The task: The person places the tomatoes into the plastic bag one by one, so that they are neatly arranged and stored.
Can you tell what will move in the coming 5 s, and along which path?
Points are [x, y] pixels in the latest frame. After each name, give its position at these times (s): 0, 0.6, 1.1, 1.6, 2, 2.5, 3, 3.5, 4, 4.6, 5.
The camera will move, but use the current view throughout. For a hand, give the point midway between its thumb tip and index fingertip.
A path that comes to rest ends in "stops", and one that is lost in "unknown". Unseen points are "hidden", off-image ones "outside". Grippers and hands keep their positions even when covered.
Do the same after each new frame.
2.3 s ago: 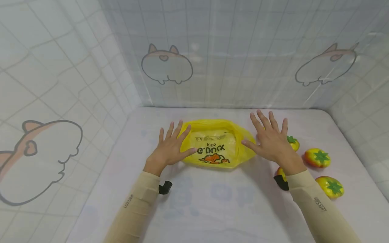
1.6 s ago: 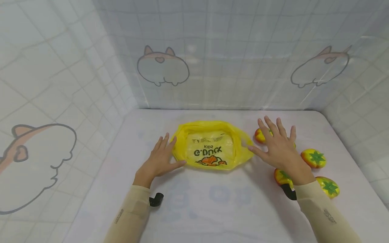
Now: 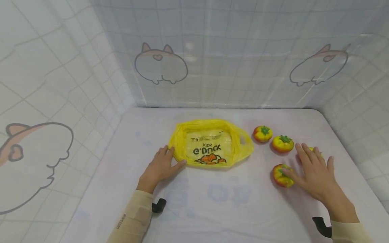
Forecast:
yellow-red tomato: [283, 175] [283, 175] [284, 175] [283, 175] [284, 171] [288, 163] [291, 156] [286, 150] [280, 145] [267, 135] [260, 133]
right hand: [287, 157] [280, 170] [276, 174] [274, 174] [275, 171] [279, 162] [283, 153] [278, 146] [271, 141] [260, 133] [252, 131]

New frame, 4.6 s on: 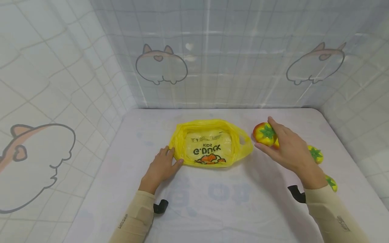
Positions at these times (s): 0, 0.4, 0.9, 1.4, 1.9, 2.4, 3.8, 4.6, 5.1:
yellow-red tomato: [265, 134] [257, 132] [244, 129] [235, 128] [224, 126] [215, 125] [195, 133] stops
right hand: [259, 132] [251, 131] [239, 128] [228, 127] [217, 126] [207, 124] [188, 133] [186, 135] unknown

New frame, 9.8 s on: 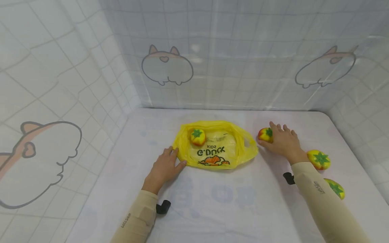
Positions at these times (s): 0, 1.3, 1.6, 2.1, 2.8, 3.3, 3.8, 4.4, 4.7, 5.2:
yellow-red tomato: [266, 135] [265, 135] [266, 135] [266, 130] [255, 124] [250, 121] [240, 124] [233, 126] [229, 126] [223, 128]
right hand: [261, 132] [260, 135] [261, 136] [261, 130] [250, 123] [245, 121] [235, 123] [227, 125] [223, 126] [217, 127]

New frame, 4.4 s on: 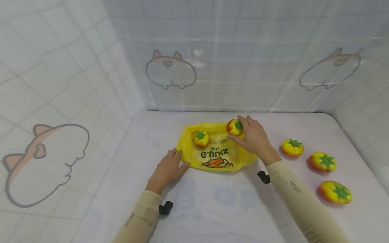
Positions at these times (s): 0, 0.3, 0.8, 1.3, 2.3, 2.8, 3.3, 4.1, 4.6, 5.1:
yellow-red tomato: [235, 128] [231, 128] [226, 130] [220, 135] [218, 139] stops
right hand: [229, 127] [225, 128] [220, 129] [215, 134] [212, 140] [212, 139] [211, 138] [225, 137] [234, 136] [245, 136]

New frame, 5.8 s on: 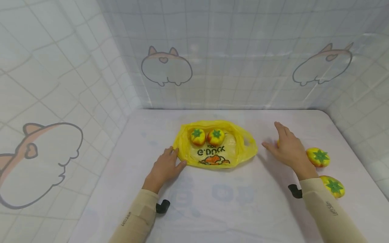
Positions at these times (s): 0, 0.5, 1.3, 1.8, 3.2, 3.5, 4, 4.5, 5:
yellow-red tomato: [288, 144] [288, 144] [288, 144] [285, 141] [268, 124] [260, 125] [249, 127] [241, 129] [234, 135]
right hand: [266, 133] [279, 133] [283, 137] [282, 143] [262, 121] [253, 122] [242, 125] [233, 128] [227, 134]

